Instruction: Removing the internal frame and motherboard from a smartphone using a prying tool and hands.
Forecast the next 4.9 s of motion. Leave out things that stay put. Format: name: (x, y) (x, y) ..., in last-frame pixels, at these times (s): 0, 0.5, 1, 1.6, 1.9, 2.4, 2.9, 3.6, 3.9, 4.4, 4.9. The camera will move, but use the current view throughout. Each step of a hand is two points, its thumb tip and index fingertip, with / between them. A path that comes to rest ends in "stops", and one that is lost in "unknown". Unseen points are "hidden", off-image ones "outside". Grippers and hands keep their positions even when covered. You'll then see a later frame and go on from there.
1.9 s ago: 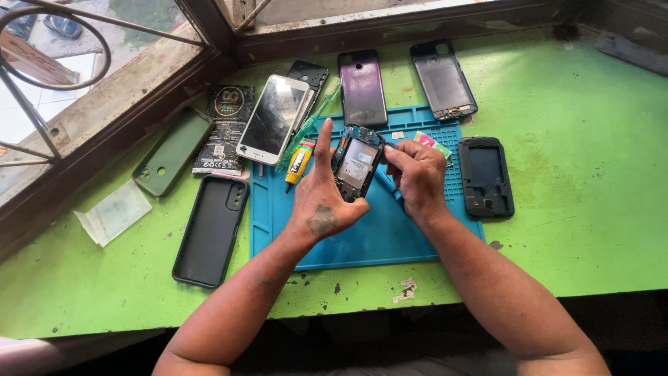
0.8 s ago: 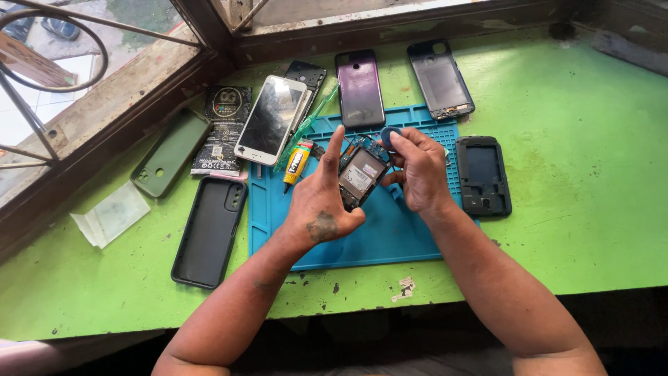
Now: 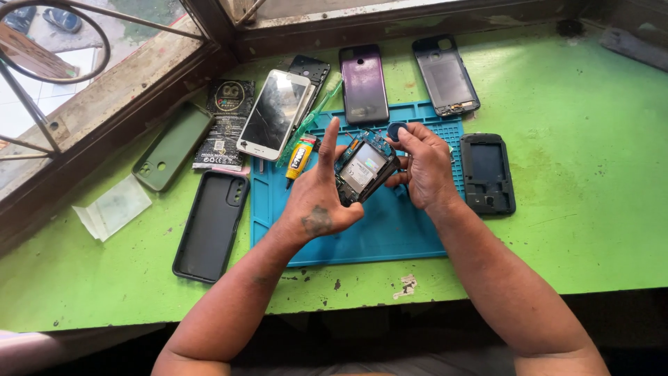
phone frame with blue motherboard: (364, 166) (367, 166) (364, 167) (363, 167) (365, 168) (370, 170) (374, 183) (374, 175) (376, 163) (375, 162) (368, 166)
blue prying pick: (397, 132) (398, 131) (400, 128) (401, 143) (403, 151) (407, 157) hidden hidden hidden hidden hidden
left hand: (352, 206)/(330, 119) (352, 208)/(333, 120) (347, 207)/(341, 121) (346, 205)/(341, 120) (350, 209)/(339, 119) (352, 213)/(344, 121) (352, 220)/(361, 131) (366, 212)/(332, 120) (314, 157)/(312, 121) (329, 158)/(336, 143) (325, 151)/(330, 141)
right hand: (404, 132)/(395, 135) (405, 132)/(396, 135) (409, 129)/(398, 133) (413, 137)/(410, 135) (415, 143)/(412, 148) (422, 126)/(413, 117) (380, 167)/(367, 140) (389, 162)/(378, 140) (398, 148)/(388, 128) (396, 151)/(386, 128) (416, 142)/(387, 127)

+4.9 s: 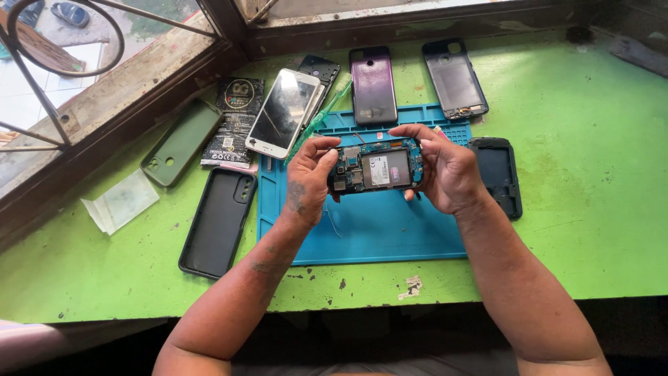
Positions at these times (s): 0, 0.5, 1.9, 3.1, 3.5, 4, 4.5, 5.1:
left hand: (333, 151)/(338, 140) (328, 148)/(334, 140) (358, 201)/(348, 152) (361, 198)/(345, 143) (363, 199)/(346, 142) (365, 201)/(350, 139) (334, 171)/(342, 151) (334, 166)/(340, 154)
right hand: (425, 144)/(395, 128) (415, 169)/(396, 124) (406, 157)/(396, 135) (417, 142)/(415, 113) (406, 147)/(410, 111) (400, 158)/(403, 115) stops

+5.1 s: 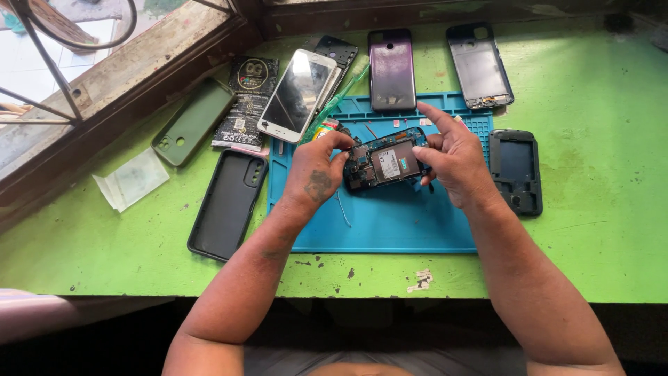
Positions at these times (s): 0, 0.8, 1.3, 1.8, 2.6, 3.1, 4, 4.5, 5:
phone frame with blue motherboard: (386, 160) (391, 147) (407, 126) (402, 130) (376, 146) (369, 148) (361, 147) (355, 150) (357, 165)
left hand: (346, 155)/(353, 142) (327, 128)/(341, 114) (324, 125)/(333, 106) (354, 145)/(365, 130) (340, 134)/(343, 133) (352, 144)/(356, 139) (350, 145)/(352, 145) (358, 152)/(353, 144) (363, 163)/(358, 146)
right hand: (418, 151)/(421, 105) (431, 138)/(434, 103) (449, 125)/(459, 93) (446, 129)/(462, 88) (417, 158)/(419, 109) (409, 163)/(411, 114) (404, 160)/(393, 128) (394, 172)/(383, 133) (401, 164)/(391, 158)

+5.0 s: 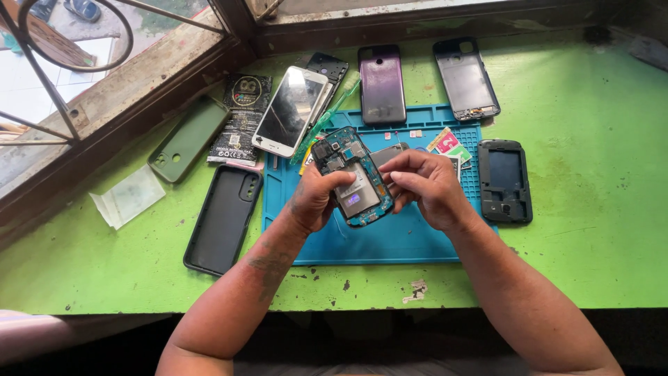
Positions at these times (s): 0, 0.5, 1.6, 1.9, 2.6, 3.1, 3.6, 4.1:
phone frame with blue motherboard: (352, 176) (365, 196) (375, 199) (375, 197) (374, 192) (375, 192) (366, 185) (329, 154)
left hand: (357, 174)/(352, 158) (378, 197)/(377, 178) (377, 189)/(375, 171) (376, 187)/(375, 170) (373, 181)/(373, 164) (373, 180)/(373, 162) (364, 173)/(361, 154) (321, 141)/(314, 129)
right hand: (393, 175)/(384, 169) (395, 171)/(387, 142) (393, 171)/(385, 146) (393, 171)/(385, 146) (394, 184)/(383, 131) (401, 183)/(388, 130) (410, 165)/(403, 122) (400, 178)/(385, 136)

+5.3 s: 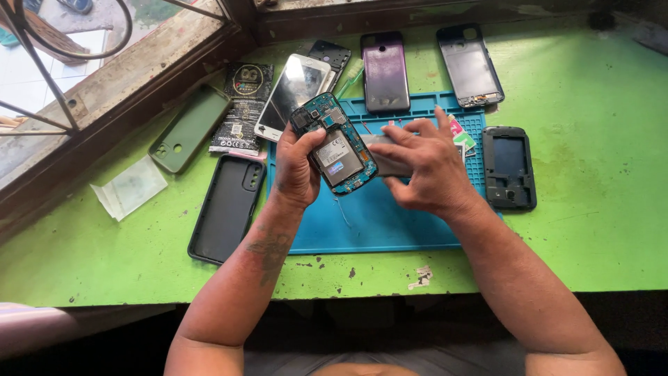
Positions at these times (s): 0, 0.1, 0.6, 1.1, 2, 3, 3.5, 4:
phone frame with blue motherboard: (333, 144) (336, 144) (367, 163) (373, 169) (371, 168) (364, 164) (360, 172) (361, 171)
silver display panel with orange flex cable: (395, 156) (402, 146) (438, 139) (454, 147) (442, 150) (449, 147) stops
left hand: (324, 130)/(318, 115) (328, 131)/(320, 116) (361, 151)/(355, 137) (368, 158)/(362, 143) (366, 154)/(361, 141) (356, 148)/(349, 138) (359, 154)/(353, 122) (359, 151)/(346, 112)
right hand: (387, 178)/(373, 149) (397, 170)/(387, 137) (428, 159)/(433, 135) (445, 161)/(451, 140) (429, 161)/(440, 148) (391, 131)/(376, 102) (385, 157)/(369, 119) (387, 161)/(370, 116)

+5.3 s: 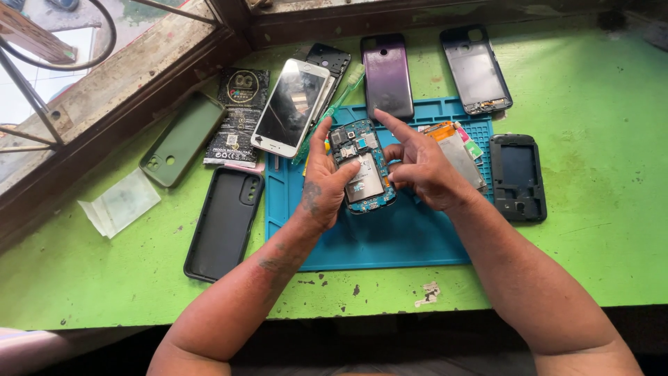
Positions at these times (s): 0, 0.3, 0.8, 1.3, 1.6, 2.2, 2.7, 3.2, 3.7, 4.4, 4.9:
phone frame with blue motherboard: (361, 166) (361, 165) (361, 164) (359, 163) (358, 163) (358, 163) (358, 162) (360, 165) (359, 174) (370, 196) (370, 193)
left hand: (360, 166)/(331, 116) (362, 162)/(328, 111) (361, 164)/(328, 115) (356, 162)/(323, 126) (354, 163)/(317, 131) (349, 159)/(320, 136) (350, 162)/(324, 132) (352, 163)/(328, 132) (325, 163)/(324, 130) (342, 177)/(347, 136) (339, 178)/(340, 138)
right hand: (395, 179)/(379, 113) (393, 179)/(378, 113) (393, 180)/(379, 112) (393, 174)/(383, 109) (391, 171)/(384, 108) (392, 163)/(387, 106) (391, 161)/(387, 105) (392, 163)/(384, 108) (392, 178)/(373, 119) (387, 174)/(370, 128) (388, 172)/(370, 131)

